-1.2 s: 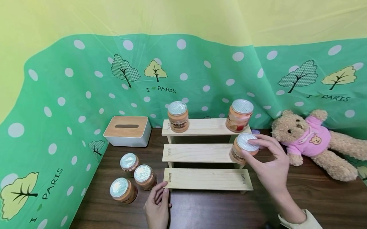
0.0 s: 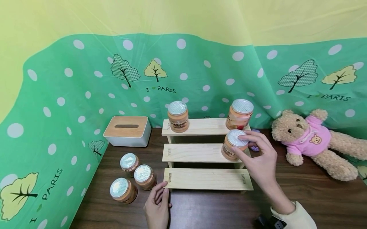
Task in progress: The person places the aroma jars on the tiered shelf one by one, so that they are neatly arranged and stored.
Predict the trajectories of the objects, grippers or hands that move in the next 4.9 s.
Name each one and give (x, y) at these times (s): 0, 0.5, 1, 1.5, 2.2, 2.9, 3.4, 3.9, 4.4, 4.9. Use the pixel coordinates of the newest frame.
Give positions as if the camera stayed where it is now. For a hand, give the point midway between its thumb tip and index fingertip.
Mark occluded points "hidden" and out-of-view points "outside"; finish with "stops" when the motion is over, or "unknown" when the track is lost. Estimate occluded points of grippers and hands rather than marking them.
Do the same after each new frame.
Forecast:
left hand: (172, 186) (172, 186) (172, 186) (172, 186) (172, 186) (172, 186) (172, 187) (171, 187) (168, 192) (160, 200)
right hand: (244, 144) (250, 145) (259, 153) (263, 166) (261, 176) (255, 183) (252, 183) stops

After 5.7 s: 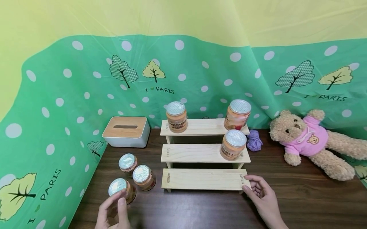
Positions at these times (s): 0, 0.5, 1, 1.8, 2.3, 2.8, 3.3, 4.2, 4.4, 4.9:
orange aroma jar with silver lid: (122, 190) (122, 190) (122, 190) (122, 191) (122, 192) (116, 188) (115, 178) (144, 163) (149, 158) (163, 151)
left hand: (124, 196) (116, 189) (122, 189) (127, 190) (127, 191) (120, 186) (120, 176) (151, 162) (158, 158) (172, 151)

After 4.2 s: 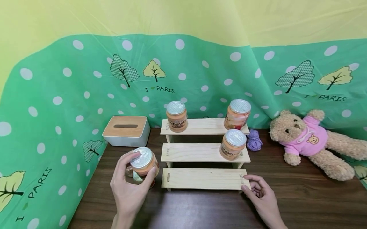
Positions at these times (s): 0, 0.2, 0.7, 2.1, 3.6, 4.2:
orange aroma jar with silver lid: (144, 162) (150, 157) (163, 150) (176, 145) stops
left hand: (152, 160) (158, 157) (172, 150) (186, 143) (180, 154) (172, 169)

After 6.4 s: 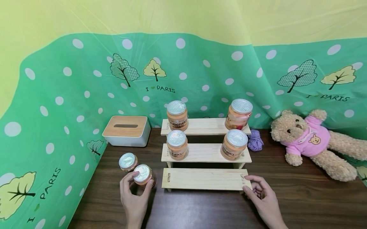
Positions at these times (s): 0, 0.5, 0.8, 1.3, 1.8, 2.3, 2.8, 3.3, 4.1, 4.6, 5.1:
orange aroma jar with silver lid: (144, 177) (144, 177) (145, 177) (144, 178) (140, 177) (148, 177) (164, 181) (183, 184) (211, 182) (223, 182) (228, 179)
left hand: (150, 178) (150, 178) (150, 179) (150, 180) (147, 180) (155, 179) (172, 182) (193, 185) (220, 186) (233, 186) (235, 180)

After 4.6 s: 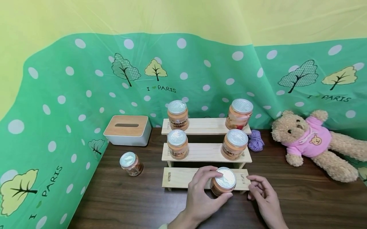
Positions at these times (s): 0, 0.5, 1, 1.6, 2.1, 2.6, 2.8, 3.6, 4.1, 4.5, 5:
orange aroma jar with silver lid: (223, 182) (228, 179) (231, 176) (234, 174) stops
left hand: (233, 186) (235, 179) (237, 175) (238, 174) (238, 175) (230, 179) (224, 179) (183, 170) (157, 164) (141, 163) (133, 162)

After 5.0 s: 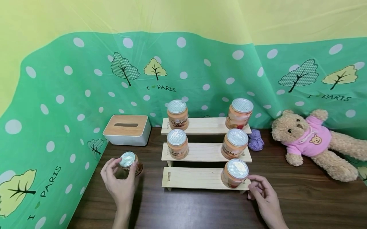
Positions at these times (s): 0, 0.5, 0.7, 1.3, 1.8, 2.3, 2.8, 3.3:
orange aroma jar with silver lid: (131, 163) (130, 163) (131, 163) (130, 164) (129, 164) (137, 165) (155, 172) (167, 174)
left hand: (133, 162) (137, 162) (136, 163) (136, 164) (136, 164) (144, 166) (163, 173) (174, 174)

